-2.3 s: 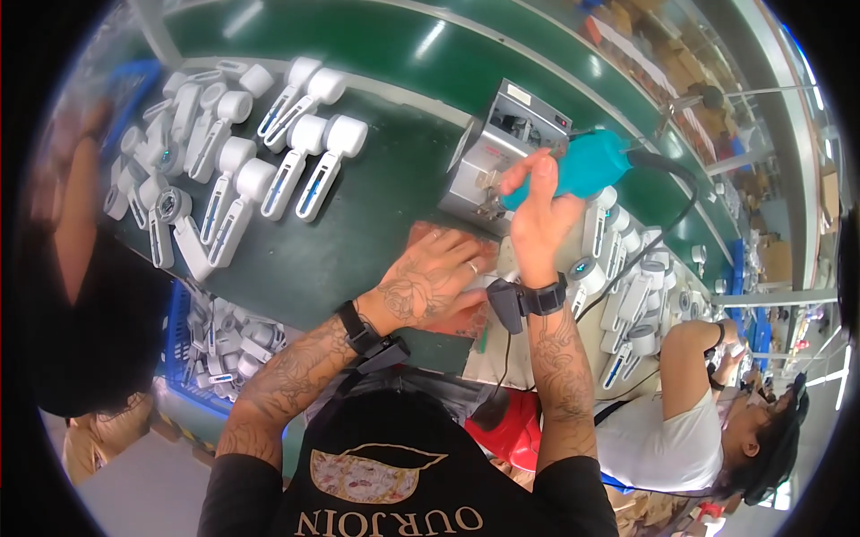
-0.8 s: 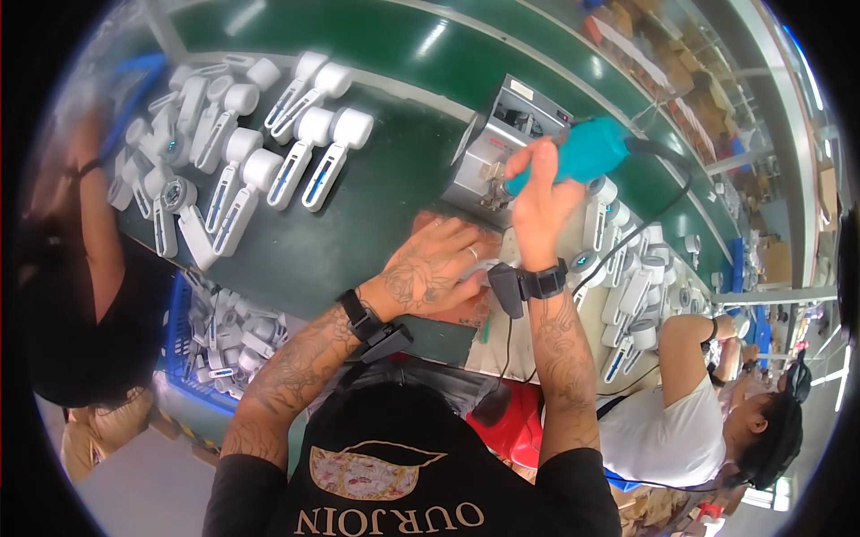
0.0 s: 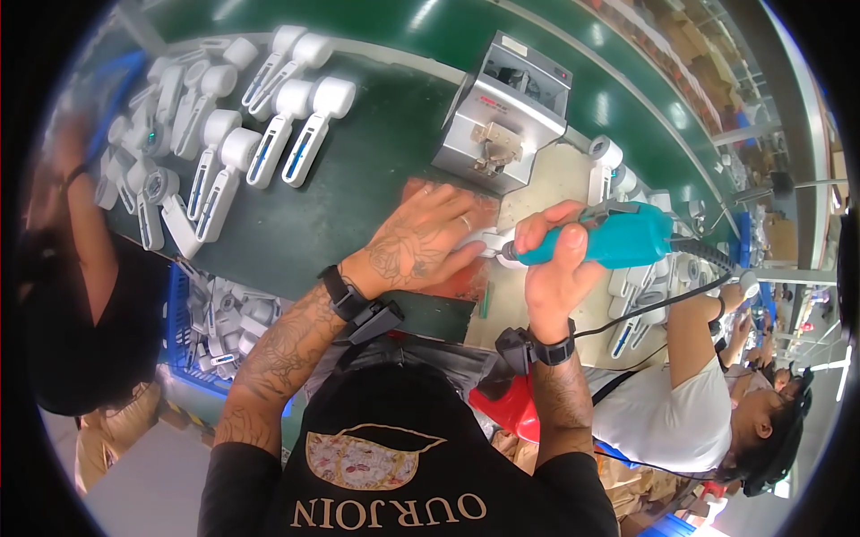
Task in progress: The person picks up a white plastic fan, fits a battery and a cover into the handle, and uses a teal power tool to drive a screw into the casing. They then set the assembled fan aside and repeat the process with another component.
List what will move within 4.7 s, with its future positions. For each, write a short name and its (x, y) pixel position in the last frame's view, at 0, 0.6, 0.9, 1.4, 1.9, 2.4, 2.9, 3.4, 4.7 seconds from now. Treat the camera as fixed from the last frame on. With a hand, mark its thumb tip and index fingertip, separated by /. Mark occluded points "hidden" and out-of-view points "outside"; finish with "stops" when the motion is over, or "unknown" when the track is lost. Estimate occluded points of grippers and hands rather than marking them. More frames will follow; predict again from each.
teal electric screwdriver: (602, 239) (594, 231) (595, 228) (621, 325) (600, 345) (595, 399) (634, 377) (609, 133) (591, 192)
white handheld fan: (486, 243) (485, 241) (491, 245) (227, 190) (92, 162) hidden hidden hidden hidden
white handheld fan: (593, 248) (593, 248) (593, 248) (593, 248) (593, 248) (589, 267) (549, 288) (494, 243) (491, 236)
left hand: (474, 248)/(487, 210) (474, 246)/(489, 214) (478, 262)/(494, 226) (212, 194)/(255, 201) (111, 157)/(109, 149) (589, 280)/(567, 253) (517, 293)/(521, 273) (477, 256)/(490, 216) (478, 252)/(488, 209)
right hand: (575, 230)/(549, 210) (555, 227)/(536, 216) (576, 225)/(550, 219) (632, 335)/(589, 297) (580, 361)/(545, 309) (572, 415)/(554, 363) (617, 394)/(587, 339) (581, 118)/(556, 110) (555, 181)/(533, 183)

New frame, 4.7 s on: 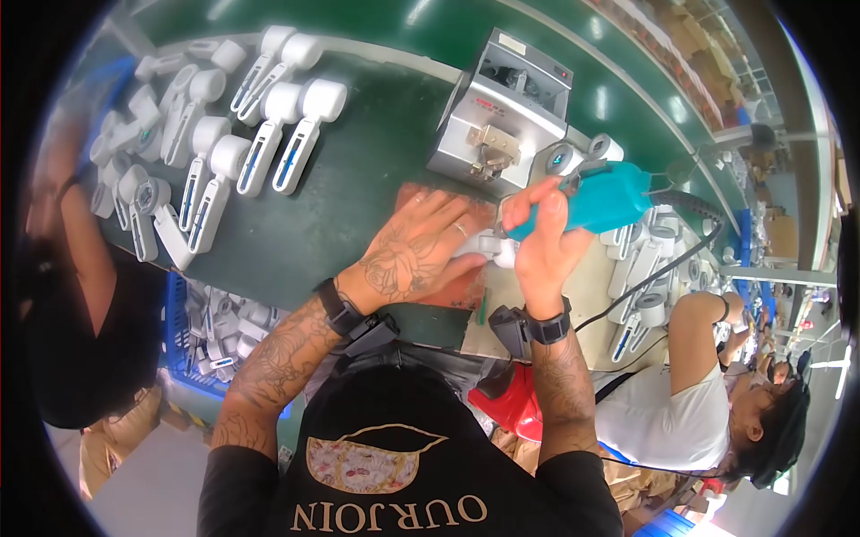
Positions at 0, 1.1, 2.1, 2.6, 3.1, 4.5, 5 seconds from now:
teal electric screwdriver: (591, 203) (606, 240) (642, 357) (602, 360) (602, 400) (603, 278) (605, 269)
white handheld fan: (485, 247) (485, 248) (412, 248) (247, 86) hidden hidden hidden
white handheld fan: (558, 162) (558, 162) (558, 162) (558, 162) (575, 193) (477, 274) (476, 266)
left hand: (473, 261)/(483, 217) (468, 253)/(486, 216) (393, 263)/(389, 227) (280, 94)/(275, 72) (572, 224)/(566, 204) (467, 280)/(464, 263) (470, 275)/(474, 250)
right hand: (554, 191)/(530, 191) (577, 226)/(550, 206) (659, 371)/(617, 320) (592, 382)/(557, 330) (580, 419)/(556, 363) (568, 282)/(537, 222) (585, 277)/(546, 212)

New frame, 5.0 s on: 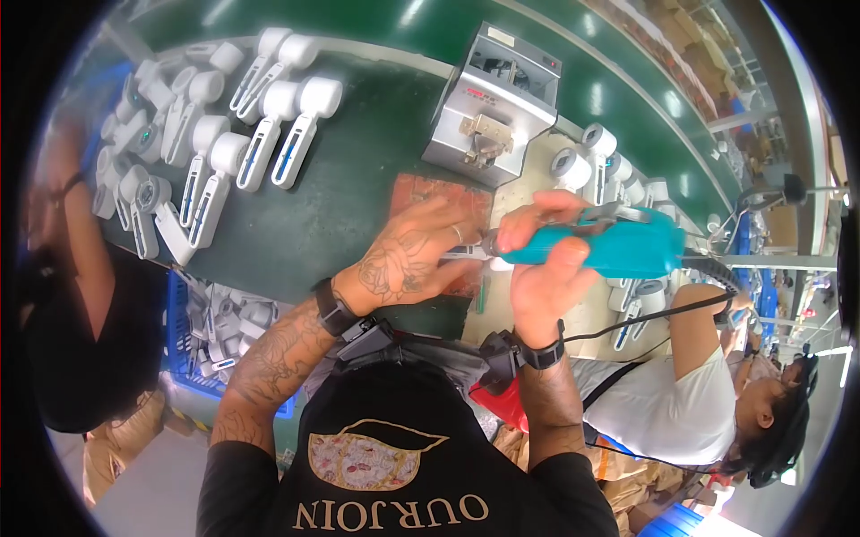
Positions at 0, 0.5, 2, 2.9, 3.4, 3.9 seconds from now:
teal electric screwdriver: (602, 244) (575, 103) (596, 109) (591, 226) (589, 234) (611, 336)
white handheld fan: (476, 252) (474, 235) (482, 234) (476, 238) (483, 244) (133, 129)
left hand: (471, 263)/(473, 237) (476, 252)/(486, 205) (470, 247)/(480, 206) (469, 246)/(477, 218) (466, 262)/(482, 228) (160, 135)/(153, 112)
right hand: (582, 250)/(542, 194) (542, 87)/(524, 92) (558, 94)/(532, 98) (559, 213)/(536, 202) (578, 232)/(548, 221) (610, 363)/(567, 310)

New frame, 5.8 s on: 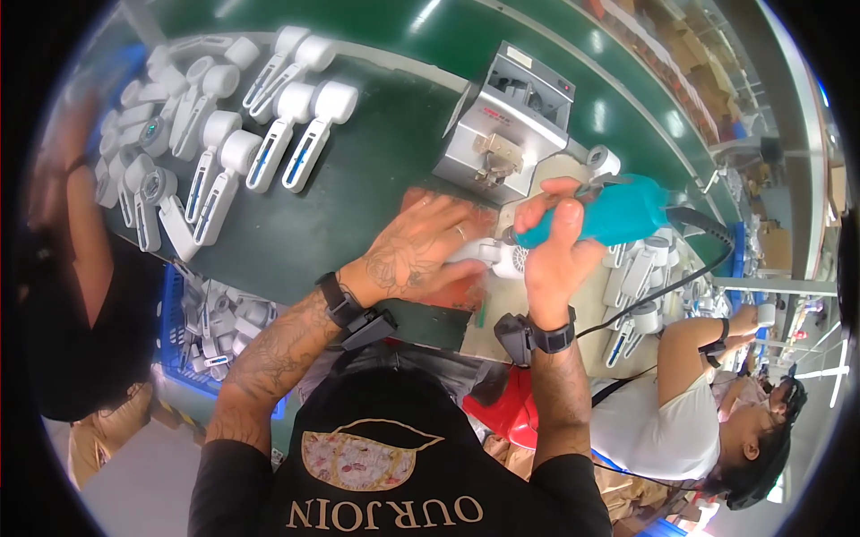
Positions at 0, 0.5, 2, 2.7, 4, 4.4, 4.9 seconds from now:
teal electric screwdriver: (601, 216) (589, 214) (592, 251) (639, 371) (654, 301) (580, 131) (602, 209)
white handheld fan: (486, 255) (491, 251) (491, 256) (261, 152) hidden hidden hidden
white handheld fan: (603, 164) (603, 164) (603, 164) (603, 164) (506, 265) (472, 250) (484, 247)
left hand: (477, 265)/(481, 234) (481, 267)/(482, 234) (473, 260)/(483, 235) (277, 189)/(266, 158) (470, 257)/(476, 239) (477, 267)/(490, 229) (475, 265)/(487, 222)
right hand: (572, 197)/(547, 184) (560, 199)/(535, 210) (561, 241)/(541, 232) (625, 372)/(594, 326) (645, 305)/(607, 252) (551, 112)/(536, 114) (574, 191)/(547, 180)

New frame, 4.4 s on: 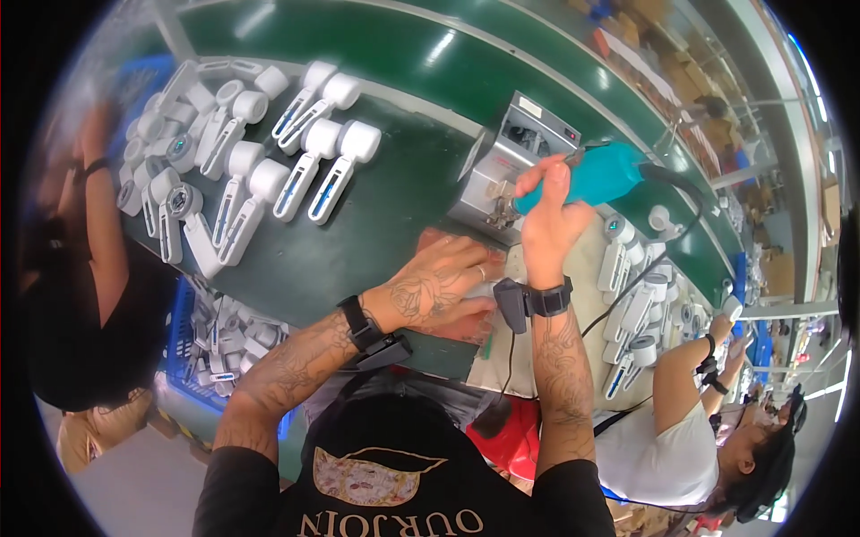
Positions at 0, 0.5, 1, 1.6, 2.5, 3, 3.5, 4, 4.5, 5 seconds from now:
teal electric screwdriver: (586, 180) (604, 254) (587, 255) (586, 190) (588, 287) (613, 329) (594, 406) (605, 403) (624, 357) (606, 299)
white handheld fan: (485, 291) (496, 289) (493, 288) (488, 287) (494, 292) (501, 325) hidden hidden hidden hidden
white handheld fan: hidden hidden hidden hidden hidden hidden (595, 298) (588, 272) (531, 309) (503, 300)
left hand: (488, 306)/(501, 270) (486, 303)/(498, 264) (487, 302)/(492, 270) (484, 302)/(498, 264) (481, 293)/(496, 267) (472, 328)/(485, 305) (219, 138)/(203, 123) (577, 289)/(558, 265) (500, 310)/(504, 290) (486, 309)/(494, 283)
right hand: (560, 163)/(547, 163) (579, 238)/(555, 226) (559, 245)/(540, 245) (560, 172)/(545, 172) (556, 278)/(539, 269) (591, 320)/(574, 297) (567, 417)/(555, 377) (576, 406)/(574, 369) (616, 364)/(586, 320) (598, 301)/(565, 261)

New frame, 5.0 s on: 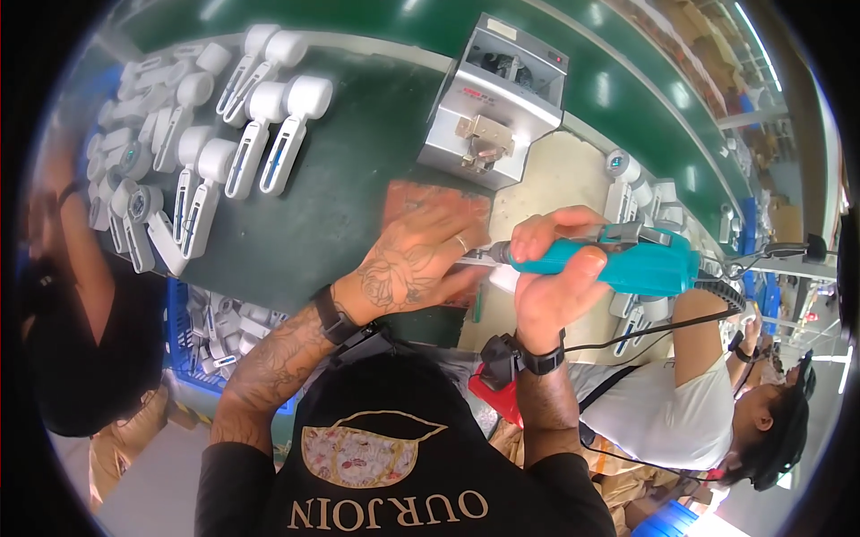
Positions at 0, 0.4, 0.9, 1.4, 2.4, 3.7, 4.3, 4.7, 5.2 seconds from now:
teal electric screwdriver: (614, 262) (618, 255) (636, 256) (589, 113) (591, 198) (605, 253) (599, 241) (644, 352) (612, 367)
white handheld fan: (484, 264) (488, 266) (489, 262) (468, 244) (478, 243) (473, 249) (476, 256) (164, 158) hidden
left hand: (471, 270)/(477, 239) (471, 269)/(469, 251) (473, 267)/(479, 237) (472, 263)/(480, 219) (471, 260)/(478, 220) (464, 253)/(476, 224) (468, 269)/(481, 237) (190, 165)/(178, 145) (593, 238)/(580, 218)
right hand: (604, 267)/(560, 210) (598, 258)/(555, 202) (628, 253)/(569, 192) (544, 92)/(525, 93) (550, 193)/(529, 192) (569, 245)/(544, 212) (575, 236)/(551, 223) (649, 353)/(608, 312) (587, 382)/(570, 328)

